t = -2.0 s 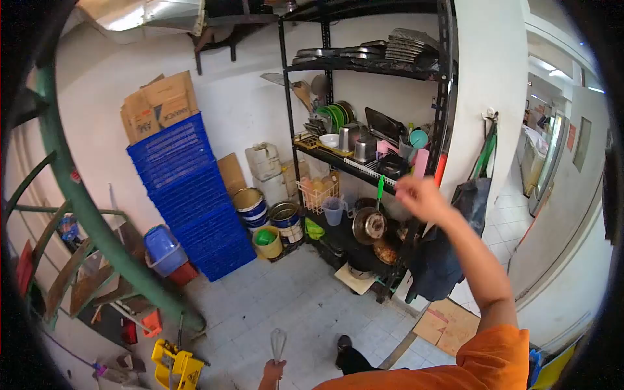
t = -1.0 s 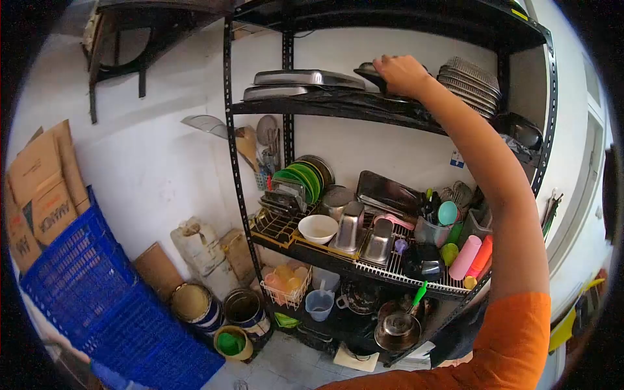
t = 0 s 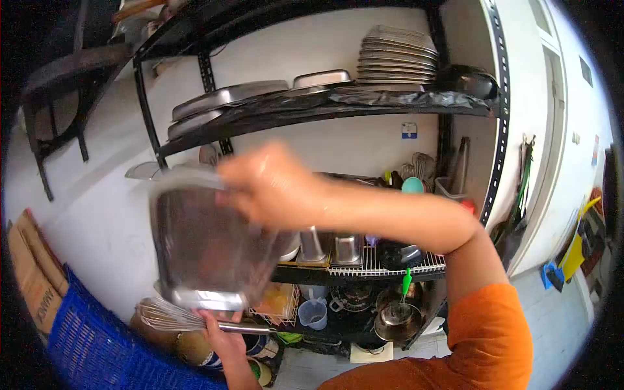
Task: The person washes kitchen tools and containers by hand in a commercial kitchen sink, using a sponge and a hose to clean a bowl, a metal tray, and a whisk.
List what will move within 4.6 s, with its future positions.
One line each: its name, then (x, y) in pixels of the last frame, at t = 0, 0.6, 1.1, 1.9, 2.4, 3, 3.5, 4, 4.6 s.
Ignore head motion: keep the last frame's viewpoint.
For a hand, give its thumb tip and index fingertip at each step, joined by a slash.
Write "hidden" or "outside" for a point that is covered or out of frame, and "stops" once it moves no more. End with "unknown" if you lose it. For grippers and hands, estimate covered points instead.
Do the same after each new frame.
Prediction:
metal wire whisk: (200, 322) (235, 376) (256, 377) (296, 374) (385, 388) (390, 389) (280, 367) (255, 365) (265, 366)
stainless steel tray: (215, 244) (252, 351) (268, 353) (336, 380) outside outside (357, 365) (323, 350) (337, 361)
stainless steel tray: (213, 240) (247, 326) (256, 334) (336, 384) outside outside (387, 384) (325, 356) (340, 365)
wire mesh basket: (398, 41) (394, 40) (402, 25) (386, 330) outside (450, 381) (358, 358) (324, 346) (336, 359)
wire mesh basket: (398, 46) (395, 44) (401, 28) (387, 328) outside (482, 336) (469, 205) (390, 50) hidden
left hand: (205, 313)/(203, 303) (270, 362)/(263, 360) (283, 362)/(273, 361) (315, 383)/(306, 375) outside outside/(404, 388) (304, 377)/(298, 367) (280, 376)/(270, 363) (294, 378)/(278, 368)
right hand: (238, 191)/(237, 184) (368, 40)/(368, 13) (401, 9)/outside (440, 310)/(444, 299) (495, 377)/(499, 378) (545, 315)/(531, 314) (511, 58)/(522, 23) (383, 39)/(366, 12) (380, 314)/(367, 321)

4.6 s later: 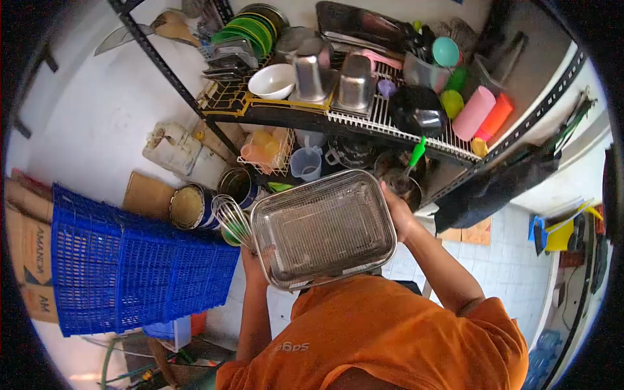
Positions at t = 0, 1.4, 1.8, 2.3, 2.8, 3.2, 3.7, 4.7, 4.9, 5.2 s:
metal wire whisk: (244, 232) (204, 255) (234, 233) (439, 253) (514, 347) (531, 374) hidden hidden hidden hidden
stainless steel tray: (324, 232) (263, 225) (309, 226) (461, 313) (497, 382) outside hidden outside stops
wire mesh basket: (324, 228) (263, 222) (310, 223) (461, 315) (497, 383) outside hidden outside stops
left hand: (274, 248)/(258, 234) (226, 256)/(223, 249) (261, 244)/(257, 236) (441, 275)/(439, 271) (514, 350)/(507, 350) (523, 381)/(526, 378) unknown

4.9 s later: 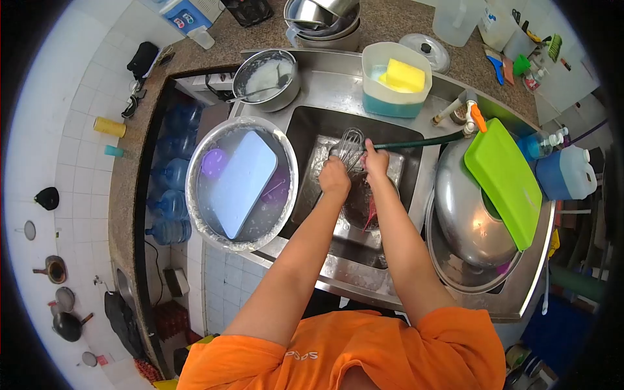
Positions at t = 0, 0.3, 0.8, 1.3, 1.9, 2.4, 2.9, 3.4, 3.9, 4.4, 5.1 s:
metal wire whisk: (344, 158) (341, 156) (341, 153) (330, 159) (324, 156) (333, 152) (366, 212) (246, 332) outside outside outside
stainless steel tray: (349, 195) (351, 196) (353, 180) hidden hidden (347, 191) (366, 246) (387, 261) (407, 237) outside outside
wire mesh basket: (351, 197) (353, 198) (356, 181) hidden hidden (348, 192) (367, 248) (383, 264) (408, 241) outside outside
left hand: (340, 171)/(333, 163) (337, 171)/(331, 162) (343, 171)/(331, 162) (340, 175)/(324, 167) (338, 179)/(326, 169) (328, 174)/(322, 168) (366, 239)/(358, 220) (262, 341)/(255, 337) outside outside outside
right hand: (367, 141)/(367, 149) (364, 160)/(365, 165) (359, 160)/(358, 168) (352, 153)/(355, 157) (353, 156)/(352, 161) (364, 155)/(357, 165) (377, 205)/(359, 200) (430, 260)/(434, 248) (455, 226)/(448, 218) outside outside

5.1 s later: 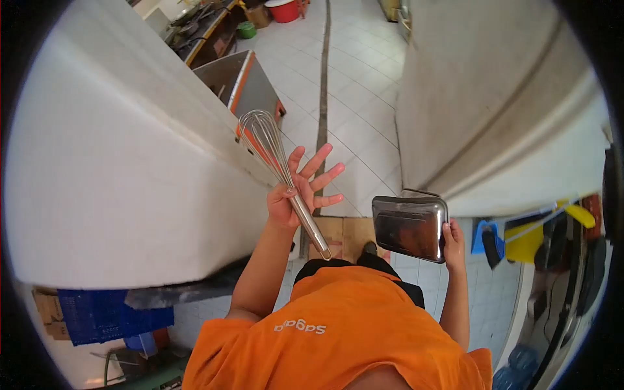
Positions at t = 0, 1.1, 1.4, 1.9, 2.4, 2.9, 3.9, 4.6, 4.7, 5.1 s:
metal wire whisk: (287, 181) (193, 120) (259, 371) outside outside outside outside stops
stainless steel tray: (409, 228) (357, 138) (361, 169) (332, 285) outside outside outside outside stops
wire mesh basket: (410, 225) (355, 137) (360, 170) (331, 286) outside outside outside outside stops
left hand: (294, 195)/(301, 148) (215, 120)/(214, 128) (285, 381)/(292, 385) outside unknown
right hand: (445, 225)/(440, 224) (352, 127)/(356, 126) (348, 161)/(350, 157) (313, 285)/(313, 279) outside outside outside outside outside outside

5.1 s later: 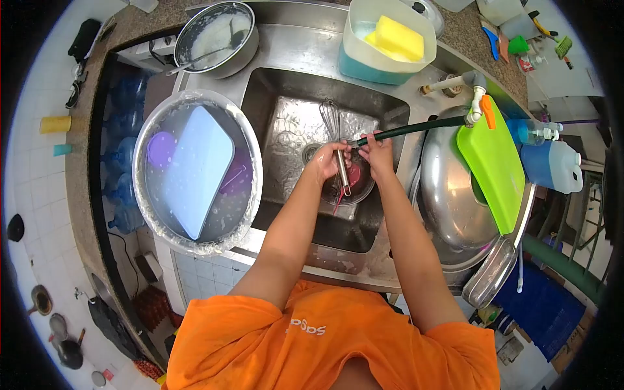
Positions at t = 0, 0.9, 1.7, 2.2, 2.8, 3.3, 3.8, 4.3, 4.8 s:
metal wire whisk: (337, 144) (325, 131) (330, 235) (371, 188) (327, 92) (315, 125) (324, 168) (312, 122) (346, 166)
stainless steel tray: (489, 273) (504, 281) (502, 295) (435, 239) (349, 153) (302, 155) (305, 178) (316, 169) (331, 201)
wire mesh basket: (492, 274) (506, 283) (505, 301) (436, 243) (355, 156) (303, 158) (306, 181) (317, 172) (332, 205)
dark green hose: (409, 129) (454, 159) (454, 159) (454, 159) (407, 119) (412, 120) (413, 132) (401, 122) (410, 125)
left hand: (345, 140)/(346, 143) (335, 140)/(330, 140) (333, 256)/(322, 256) (381, 220)/(366, 211) (305, 118)/(306, 107) (322, 122)/(319, 118) (338, 151)/(334, 149) (305, 120)/(301, 119) (346, 194)/(328, 176)
right hand: (368, 135)/(372, 133) (475, 299)/(481, 301) (478, 314)/(479, 311) (456, 237)/(465, 227) (371, 123)/(367, 126) (349, 121)/(349, 120) (356, 149)/(360, 151) (346, 131)/(346, 128) (341, 160)/(327, 154)

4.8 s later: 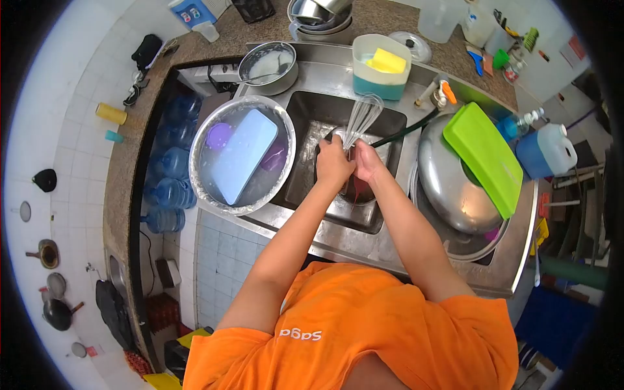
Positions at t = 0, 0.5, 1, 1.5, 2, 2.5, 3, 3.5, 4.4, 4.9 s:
metal wire whisk: (351, 136) (293, 206) (261, 261) (338, 352) outside outside outside outside outside hidden
stainless steel tray: (341, 161) (374, 193) (385, 231) (368, 382) outside outside outside outside outside hidden
wire mesh basket: (341, 163) (371, 196) (381, 233) (373, 383) outside outside outside outside outside hidden
left hand: (351, 157)/(339, 144) (316, 213)/(304, 198) (282, 260)/(275, 257) (350, 337)/(348, 335) outside outside outside outside outside outside
right hand: (350, 139)/(340, 136) (413, 167)/(409, 163) (423, 223)/(425, 212) (332, 386)/(334, 386) outside outside outside outside outside outside

